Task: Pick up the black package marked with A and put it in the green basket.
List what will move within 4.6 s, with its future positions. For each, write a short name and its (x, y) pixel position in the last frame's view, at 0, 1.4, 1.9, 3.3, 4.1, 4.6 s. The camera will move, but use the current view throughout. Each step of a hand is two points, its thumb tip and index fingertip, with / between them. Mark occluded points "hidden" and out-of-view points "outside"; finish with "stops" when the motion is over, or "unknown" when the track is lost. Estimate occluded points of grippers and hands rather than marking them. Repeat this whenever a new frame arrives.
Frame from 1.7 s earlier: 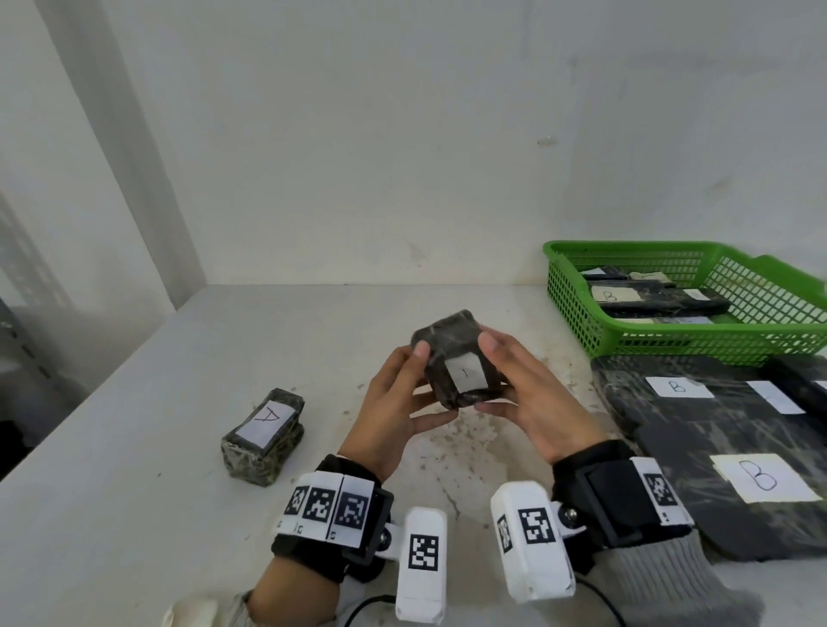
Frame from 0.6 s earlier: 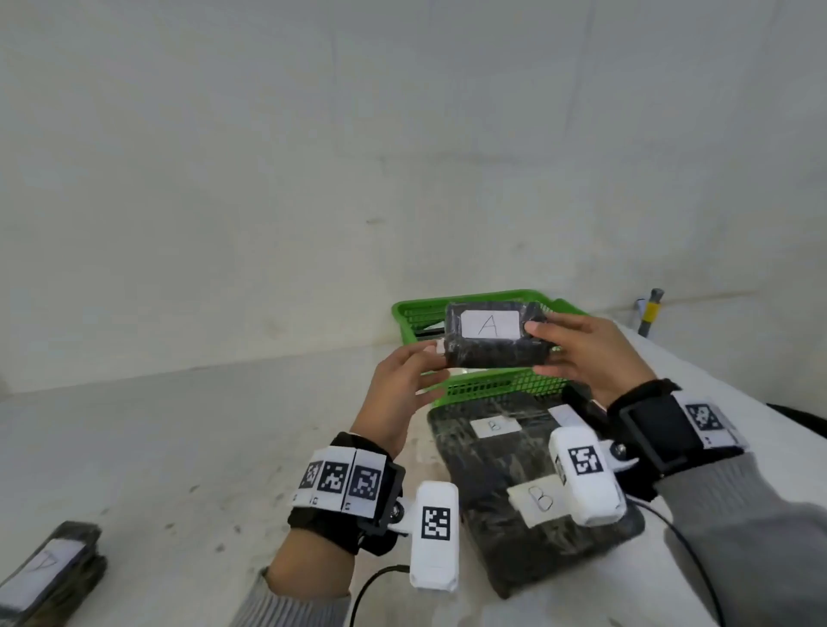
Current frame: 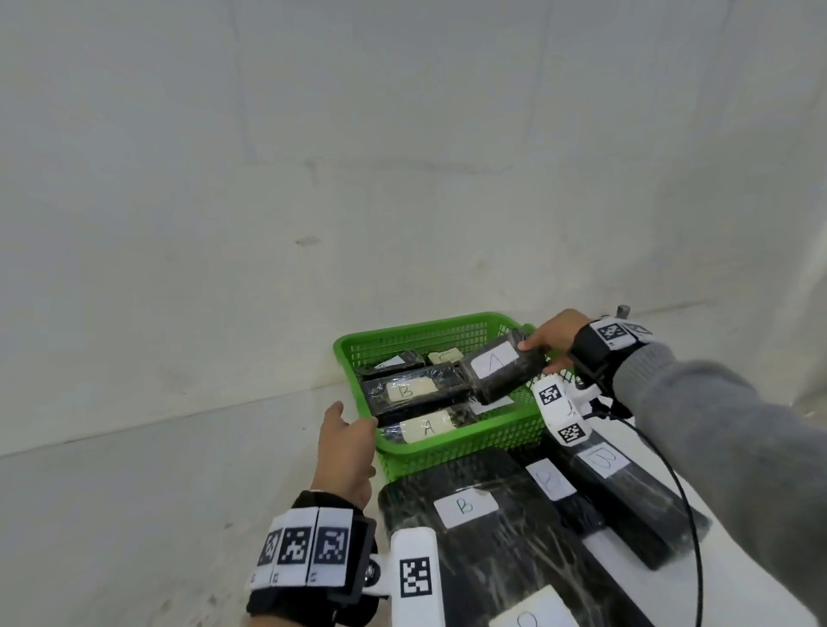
black wrapped package labeled A: (501, 366) (507, 391) (500, 387) stops
left hand: (372, 420)/(343, 398) (377, 431)/(378, 396) (375, 433)/(369, 401) outside outside outside
right hand: (518, 353)/(535, 352) (536, 372)/(540, 377) (522, 346)/(514, 346) outside outside outside

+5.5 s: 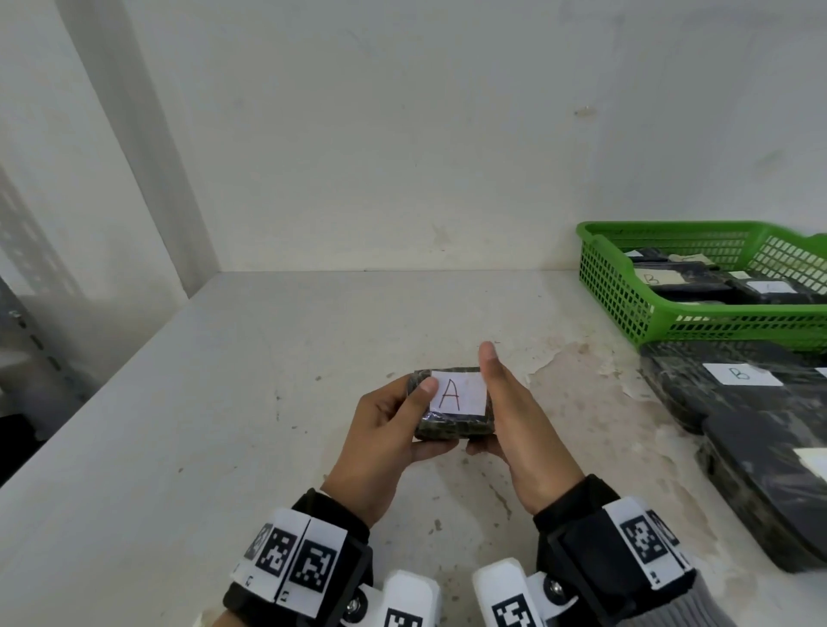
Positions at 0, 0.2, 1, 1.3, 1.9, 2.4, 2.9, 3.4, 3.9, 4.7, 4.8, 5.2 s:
small greenish-black package labeled A: (452, 403) (455, 410) (444, 386) (435, 380) (433, 382) (431, 394) (430, 382) (433, 372) (432, 383) (445, 406) stops
left hand: (434, 384)/(460, 384) (431, 378)/(461, 386) (427, 383)/(444, 365) (421, 383)/(441, 363) (410, 371)/(435, 359) (414, 374)/(436, 372) (410, 389)/(428, 371) (408, 373)/(415, 344) (402, 371)/(413, 357) (426, 384)/(428, 384) (437, 380)/(425, 387) (423, 378)/(424, 383)
right hand: (477, 348)/(446, 381) (462, 362)/(469, 399) (456, 374)/(450, 359) (467, 368)/(449, 348) (456, 370)/(446, 353) (459, 359)/(443, 375) (465, 358)/(452, 334) (474, 359)/(450, 330) (474, 364)/(443, 341) (469, 363)/(471, 382) (467, 364)/(463, 378) (456, 381)/(451, 377)

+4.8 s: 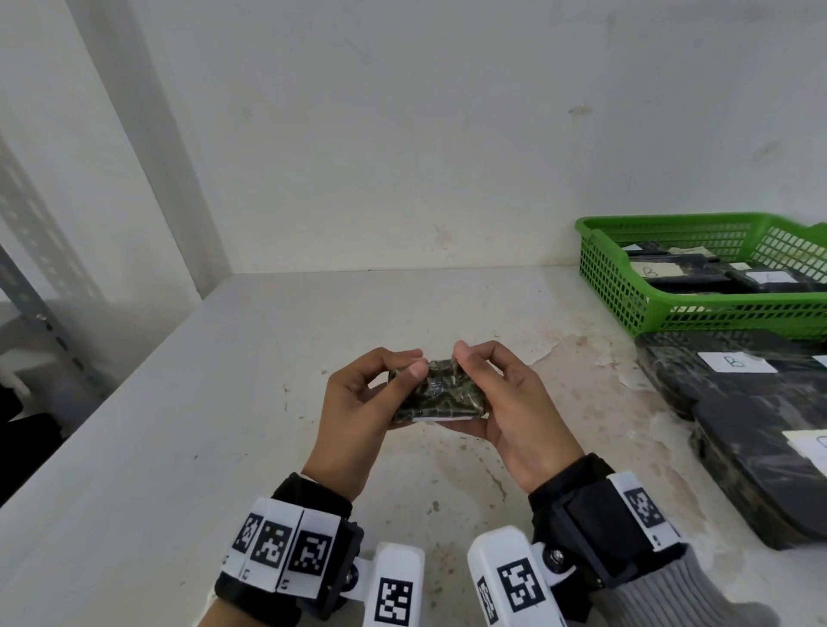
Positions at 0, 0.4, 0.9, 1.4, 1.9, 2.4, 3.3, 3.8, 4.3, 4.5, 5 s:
small greenish-black package labeled A: (439, 390) (438, 389) (438, 373) (438, 371) (437, 381) (441, 381) (433, 387) (446, 395) (445, 396) (440, 393) (424, 385)
left hand: (431, 368)/(421, 374) (419, 367)/(420, 372) (422, 373)/(422, 342) (419, 387)/(423, 339) (417, 389)/(430, 350) (416, 391)/(406, 325) (416, 362)/(428, 360) (435, 368)/(444, 367) (425, 371)/(442, 366) (413, 369)/(433, 365) (396, 357)/(420, 361)
right hand: (458, 351)/(457, 366) (448, 367)/(446, 366) (459, 371)/(448, 345) (452, 379)/(448, 339) (444, 385)/(451, 353) (466, 355)/(462, 354) (460, 347)/(437, 358) (459, 346)/(464, 374) (443, 365)/(452, 369) (446, 356)/(440, 361) (443, 362)/(431, 352)

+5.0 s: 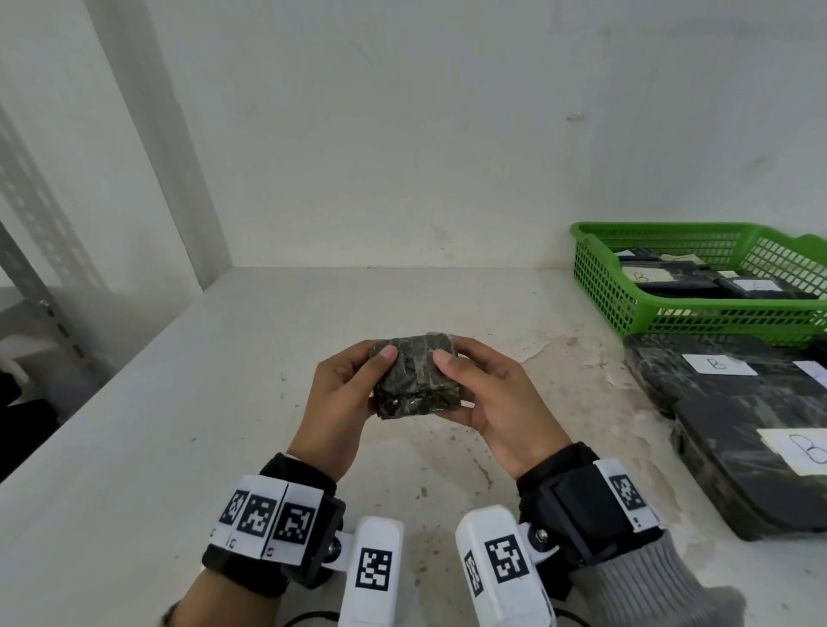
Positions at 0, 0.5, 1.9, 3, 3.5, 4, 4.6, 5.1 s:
small greenish-black package labeled A: (416, 375) (424, 374) (419, 364) (430, 370) (432, 353) (432, 358) (429, 374) (433, 352)
left hand: (390, 348)/(413, 353) (402, 351)/(423, 353) (402, 356)/(401, 323) (411, 353)/(414, 333) (417, 359)/(401, 332) (416, 349)/(427, 339) (409, 346)/(435, 360) (412, 356)/(429, 360)
right hand: (435, 353)/(424, 344) (450, 341)/(431, 341) (445, 344)/(439, 326) (446, 352)/(446, 344) (423, 388)/(433, 323) (457, 338)/(430, 338) (448, 344)/(426, 359) (442, 347)/(430, 342)

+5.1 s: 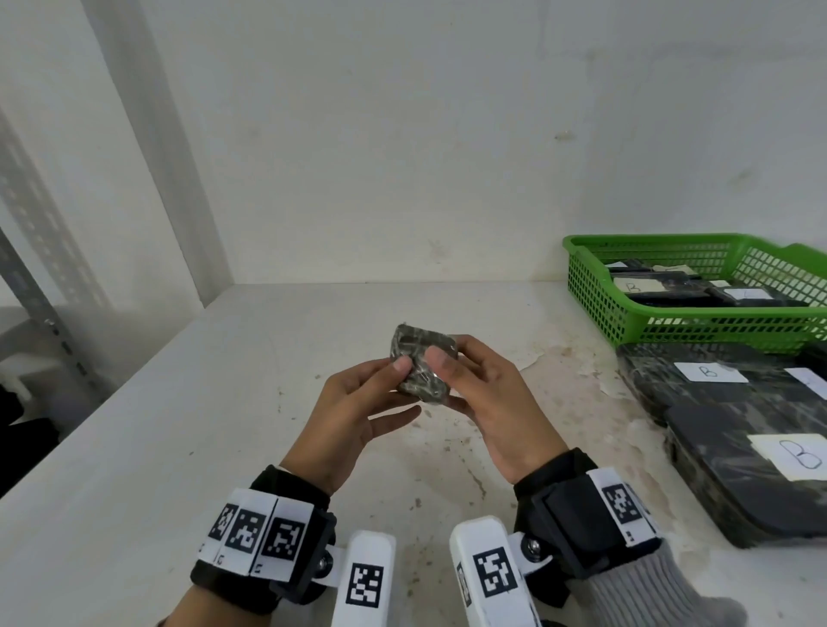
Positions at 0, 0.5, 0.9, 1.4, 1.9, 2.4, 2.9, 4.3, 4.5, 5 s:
small greenish-black package labeled A: (424, 362) (419, 366) (421, 360) (430, 367) (433, 385) (435, 380) (435, 370) (407, 370) (416, 367) (600, 323)
left hand: (403, 366)/(421, 371) (414, 376)/(407, 336) (422, 366)/(416, 355) (421, 408)/(423, 354) (417, 387)/(428, 369) (415, 381)/(431, 364) (412, 374)/(427, 352) (370, 342)/(386, 357) (383, 338)/(402, 347) (576, 294)/(568, 315)
right hand: (432, 357)/(421, 352) (451, 332)/(436, 326) (433, 368)/(449, 320) (442, 347)/(429, 349) (440, 347)/(428, 358) (435, 347)/(434, 354) (435, 349)/(429, 342) (414, 381)/(416, 362) (428, 360)/(440, 349) (644, 310)/(612, 312)

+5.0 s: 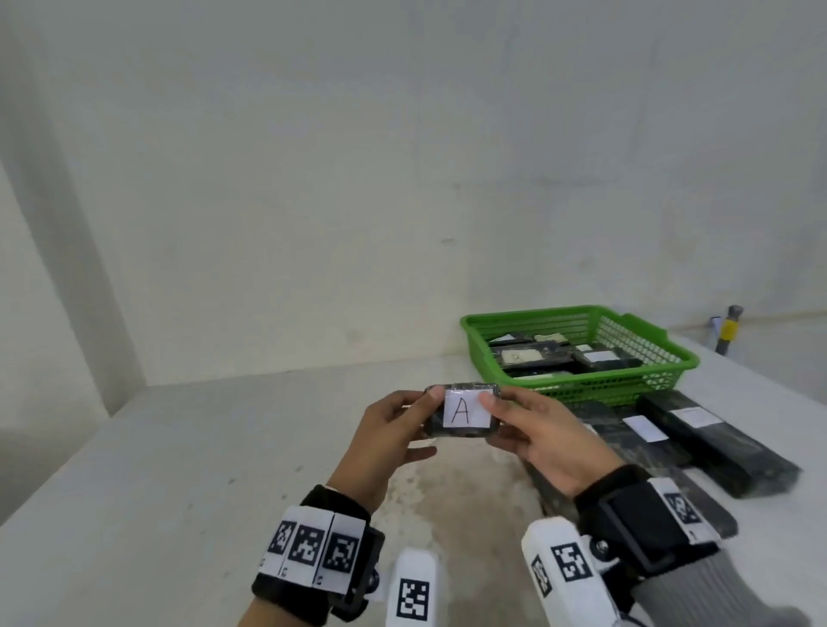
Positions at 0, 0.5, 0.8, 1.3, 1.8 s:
small greenish-black package labeled A: (461, 410) (576, 310) (587, 303) (583, 325) (576, 336)
left hand: (438, 389)/(441, 403) (513, 319)/(501, 327) (489, 339)/(464, 338) (488, 346)/(476, 326) (489, 346)/(477, 325)
right hand: (484, 400)/(475, 396) (589, 299)/(589, 307) (590, 293)/(596, 300) (586, 313)/(606, 313) (583, 332)/(598, 332)

